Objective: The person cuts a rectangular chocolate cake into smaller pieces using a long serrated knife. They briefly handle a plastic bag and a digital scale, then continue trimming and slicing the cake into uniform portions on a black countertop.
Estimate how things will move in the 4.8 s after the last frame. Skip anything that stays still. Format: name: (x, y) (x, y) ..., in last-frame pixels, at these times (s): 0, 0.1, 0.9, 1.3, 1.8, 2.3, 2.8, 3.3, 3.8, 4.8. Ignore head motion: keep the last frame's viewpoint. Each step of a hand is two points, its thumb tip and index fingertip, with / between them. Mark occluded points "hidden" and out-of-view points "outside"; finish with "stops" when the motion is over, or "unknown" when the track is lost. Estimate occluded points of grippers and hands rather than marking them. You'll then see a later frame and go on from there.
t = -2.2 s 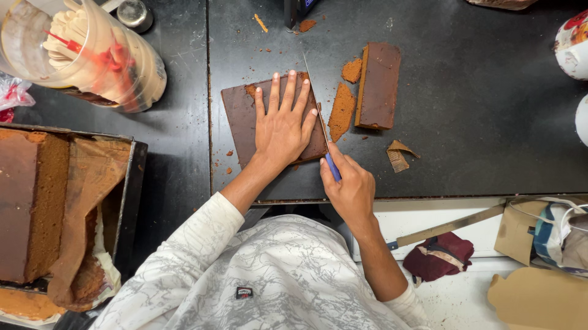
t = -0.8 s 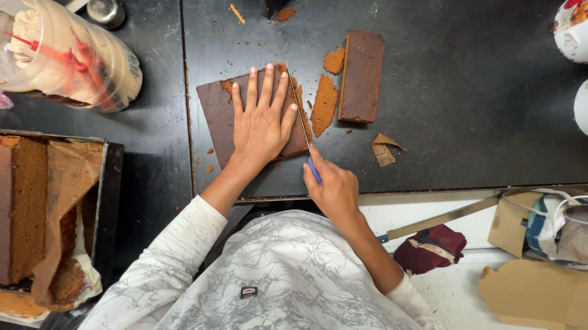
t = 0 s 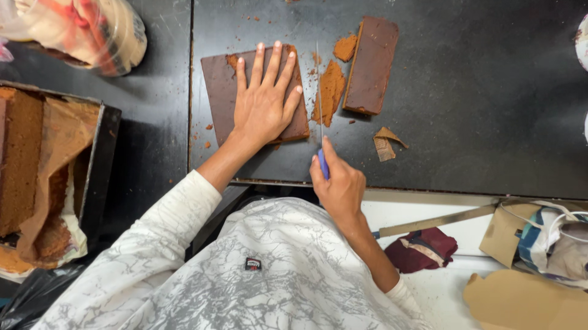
square chocolate cake slab: (255, 97) (257, 98) (252, 96) (248, 91) (247, 94) (240, 87) (251, 87) (267, 95) (273, 91) (293, 83)
long serrated knife with purple handle: (321, 112) (319, 111) (305, 118) (301, 118) (297, 124) (291, 95) (313, 102) (332, 102) (342, 101) (373, 99)
left hand: (299, 89)/(291, 54) (298, 91)/(290, 55) (293, 110)/(288, 75) (293, 110)/(287, 74) (294, 108)/(290, 70) (304, 111)/(299, 71) (295, 109)/(281, 65) (261, 107)/(216, 76) (260, 98)/(219, 62) (264, 82)/(226, 64)
right hand: (316, 161)/(325, 141) (313, 162)/(321, 142) (292, 164)/(302, 142) (294, 155)/(303, 133) (299, 167)/(308, 143) (321, 167)/(329, 146) (335, 165)/(345, 146) (338, 159)/(349, 138) (338, 159)/(350, 137) (344, 149)/(354, 129)

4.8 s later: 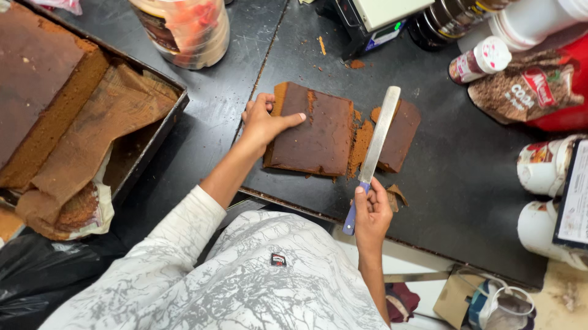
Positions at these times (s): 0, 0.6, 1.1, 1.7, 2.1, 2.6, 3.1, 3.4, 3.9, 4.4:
square chocolate cake slab: (311, 129) (325, 137) (304, 132) (302, 124) stops
long serrated knife with purple handle: (372, 160) (373, 132) (383, 154) (363, 154) (349, 154) (341, 157) stops
digital kitchen scale: (377, 18) (377, 18) (377, 18) (377, 18) outside outside outside outside outside outside
left hand: (303, 119)/(274, 96) (282, 104)/(302, 112) (280, 74)/(319, 87) (337, 26)/(330, 66) (349, 2)/(325, 7) outside/(353, 7) outside/(358, 5) outside outside outside
right hand: (359, 190)/(368, 176) (364, 163)/(366, 152) (376, 183)/(375, 172) (363, 195)/(372, 174) (354, 188)/(365, 168) (388, 144)/(393, 131) (407, 29)/(414, 14) outside outside outside

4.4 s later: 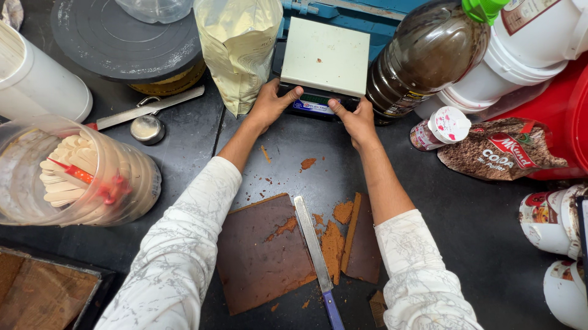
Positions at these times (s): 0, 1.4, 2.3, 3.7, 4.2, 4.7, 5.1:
long serrated knife with purple handle: (319, 264) (319, 264) (331, 268) (304, 270) (300, 253) (321, 259) (316, 255)
digital kitchen scale: (323, 66) (317, 149) (317, 149) hidden hidden hidden hidden
left hand: (304, 90)/(294, 86) (234, 203)/(226, 178) (298, 279)/(284, 242) (307, 259)/(303, 229) (308, 262)/(305, 231) (272, 273)/(253, 239) (294, 274)/(284, 240)
right hand: (330, 101)/(339, 94) (346, 236)/(360, 209) outside/(334, 315) outside/(324, 314) outside/(323, 310) outside/(336, 317) (325, 326)/(325, 317)

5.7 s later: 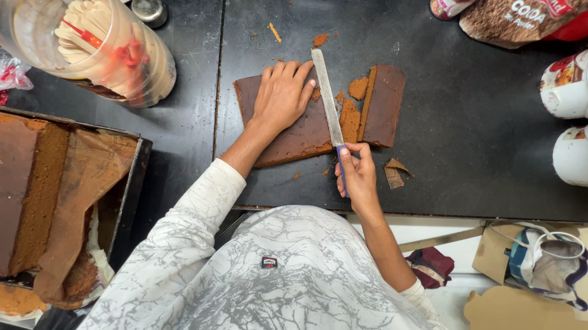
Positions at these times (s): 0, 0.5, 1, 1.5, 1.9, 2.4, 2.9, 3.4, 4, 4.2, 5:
square chocolate cake slab: (286, 116) (284, 116) (285, 114) (288, 116) (292, 114) (292, 112) (300, 111) stops
long serrated knife with purple handle: (333, 124) (332, 121) (333, 125) (338, 140) (335, 138) (331, 134) (332, 135) (319, 125) (334, 125) (332, 121) (328, 131)
left hand: (312, 81)/(309, 61) (312, 81)/(310, 60) (310, 79)/(308, 60) (308, 78)/(305, 64) (310, 78)/(306, 65) (306, 75)/(306, 63) (298, 74)/(293, 65) (298, 74)/(301, 63) (276, 73)/(271, 63) (274, 73)/(269, 66) (279, 68)/(276, 62)
right hand: (343, 150)/(343, 148) (342, 153)/(343, 151) (341, 153)/(341, 152) (343, 161)/(344, 161) (342, 160)/(343, 159) (340, 159)/(342, 160) (339, 157)/(341, 158) (332, 153)/(334, 154) (345, 151)/(344, 150) (342, 151)/(344, 151) (335, 151)/(338, 152)

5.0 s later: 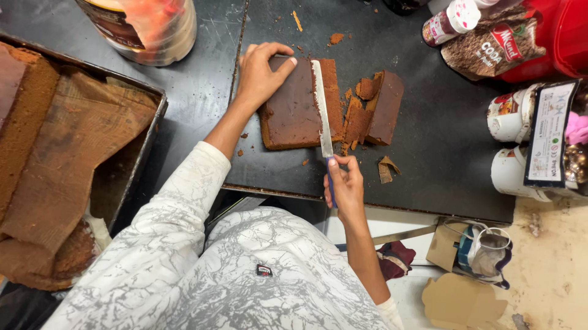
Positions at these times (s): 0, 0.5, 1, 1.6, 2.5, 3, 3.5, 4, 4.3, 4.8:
long serrated knife with purple handle: (326, 134) (320, 121) (317, 136) (336, 126) (310, 128) (308, 129) (306, 140) (313, 128) (309, 133) (305, 128)
left hand: (292, 60)/(289, 54) (296, 63)/(293, 58) (295, 62)/(291, 54) (277, 49)/(262, 26) (280, 77)/(262, 44) (279, 75)/(262, 44) (278, 76)/(258, 44) stops
right hand: (331, 154)/(330, 156) (326, 154)/(327, 156) (322, 156)/(323, 157) (338, 157)/(335, 157) (316, 157)/(317, 159) (313, 160)/(314, 162) (310, 161)/(310, 164) (318, 158)/(319, 159) (314, 159)/(314, 160) (309, 156)/(309, 158)

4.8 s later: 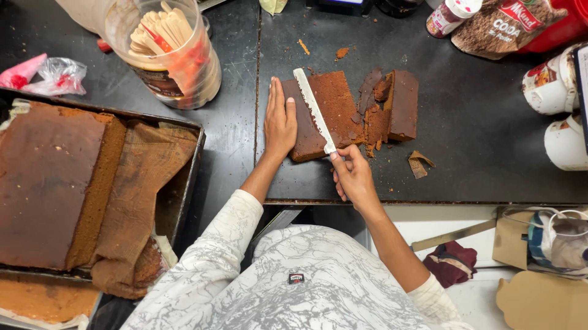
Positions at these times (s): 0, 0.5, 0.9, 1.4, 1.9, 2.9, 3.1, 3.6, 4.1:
long serrated knife with purple handle: (324, 134) (322, 138) (318, 142) (313, 142) (307, 139) (323, 139) (321, 140) (315, 143) (331, 144)
left hand: (290, 100)/(275, 78) (289, 99)/(275, 77) (290, 100)/(277, 78) (291, 98)/(276, 78) (292, 98)/(275, 78) (283, 105)/(272, 91) (292, 101)/(278, 86) stops
right hand: (334, 158)/(335, 161) (332, 163)/(333, 163) (327, 164)/(330, 165) (321, 163)/(322, 164) (314, 165)/(317, 167) (332, 164)/(331, 164) (328, 163)/(329, 164) (322, 170)/(323, 171) (338, 171)/(341, 170)

